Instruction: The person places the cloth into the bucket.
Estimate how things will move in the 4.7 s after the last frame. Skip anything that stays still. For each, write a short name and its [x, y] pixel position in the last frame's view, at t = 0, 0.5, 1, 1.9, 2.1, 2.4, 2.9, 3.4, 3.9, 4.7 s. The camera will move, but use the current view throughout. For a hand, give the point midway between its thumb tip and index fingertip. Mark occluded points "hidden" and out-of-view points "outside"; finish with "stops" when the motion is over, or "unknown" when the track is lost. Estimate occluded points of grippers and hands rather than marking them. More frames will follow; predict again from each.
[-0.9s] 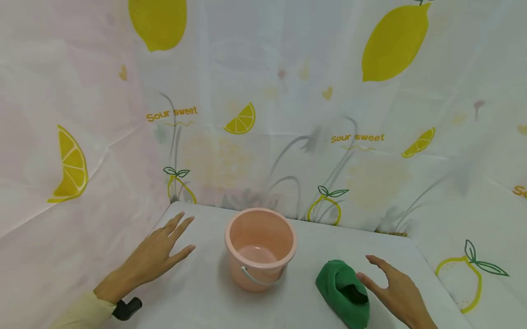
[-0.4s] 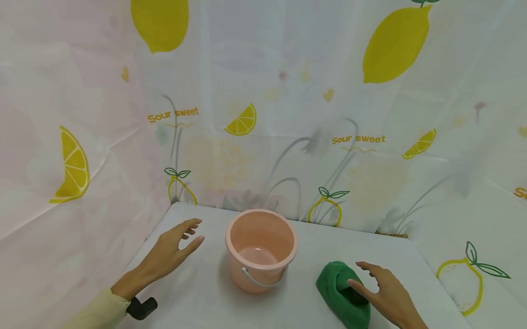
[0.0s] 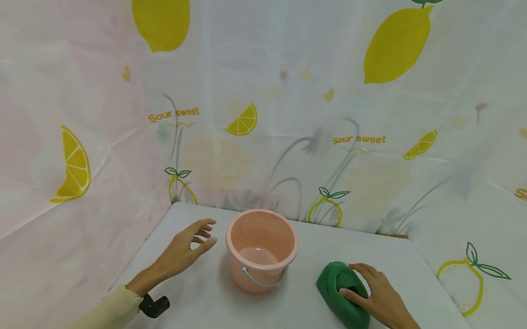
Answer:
green cloth: [342, 292] [342, 292] [342, 292] [340, 289] [342, 288] [343, 284] [344, 274] [344, 262] [339, 252] [326, 240]
left hand: [210, 232] [222, 233] [227, 235] stops
right hand: [342, 278] [336, 281] [332, 284] [337, 287] [340, 286] [341, 282] [342, 269] [342, 257] [338, 248] [324, 234]

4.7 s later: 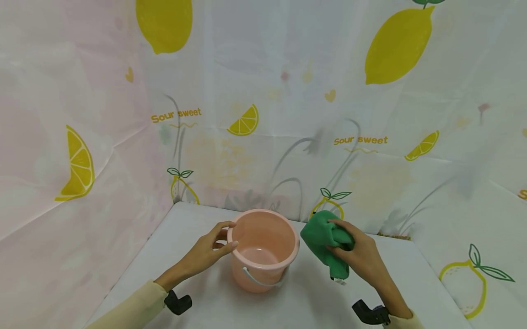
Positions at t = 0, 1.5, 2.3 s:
green cloth: [326, 240] [267, 235] [256, 250]
right hand: [325, 235] [266, 225] [265, 227]

